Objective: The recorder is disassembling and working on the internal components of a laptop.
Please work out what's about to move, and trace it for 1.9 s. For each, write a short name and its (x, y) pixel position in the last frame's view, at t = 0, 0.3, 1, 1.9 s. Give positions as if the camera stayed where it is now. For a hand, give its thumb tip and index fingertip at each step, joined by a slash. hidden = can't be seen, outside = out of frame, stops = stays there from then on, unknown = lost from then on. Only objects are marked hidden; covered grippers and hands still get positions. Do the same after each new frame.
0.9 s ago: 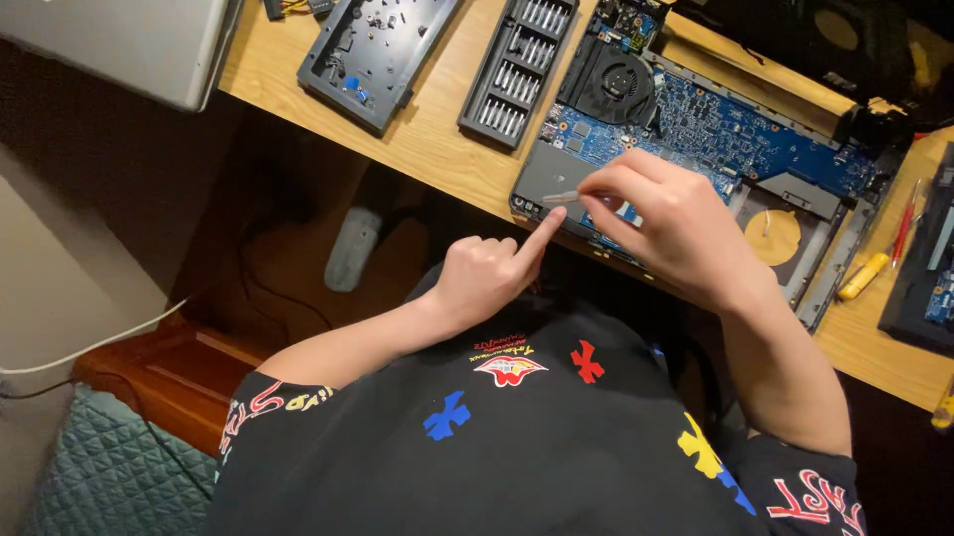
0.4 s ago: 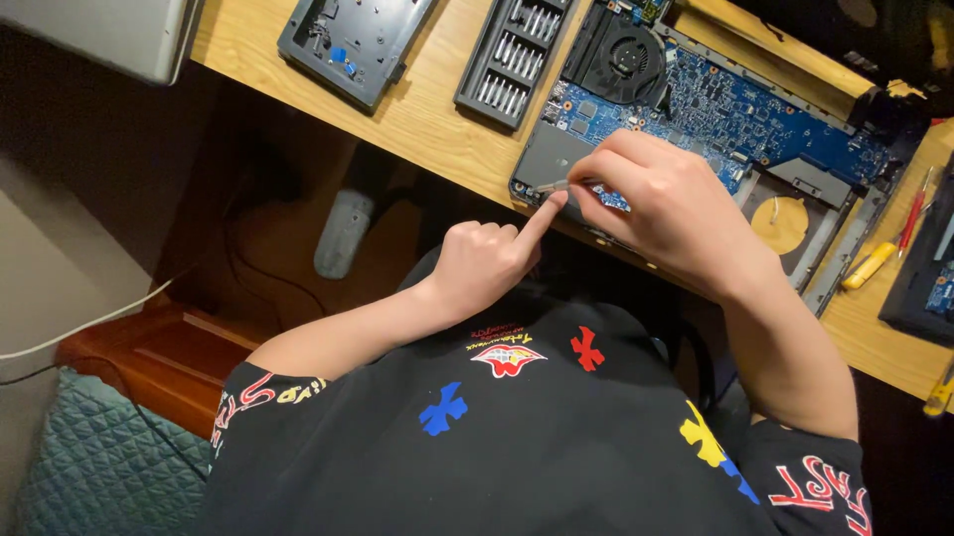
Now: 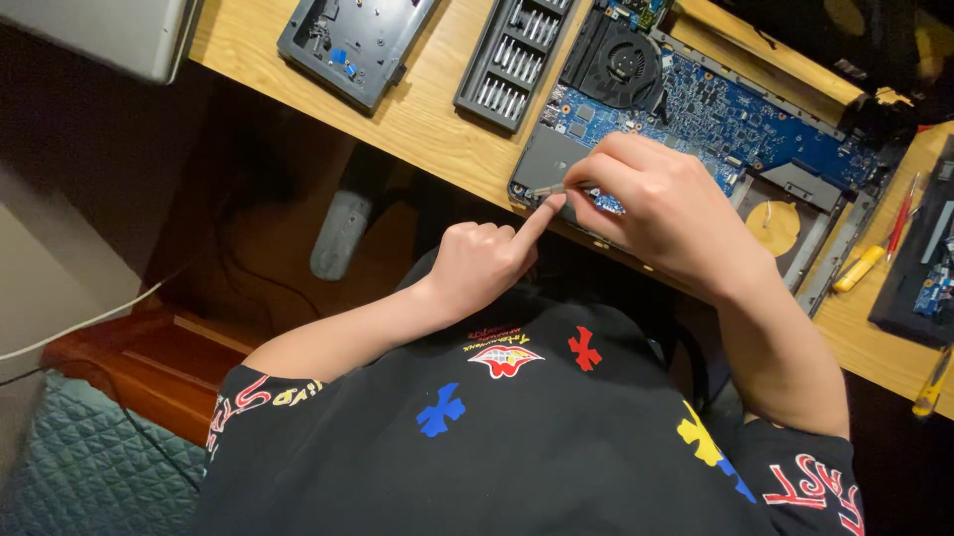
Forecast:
right hand: (570, 202)/(577, 183) (565, 202)/(576, 184) (542, 201)/(557, 181) (551, 198)/(553, 171)

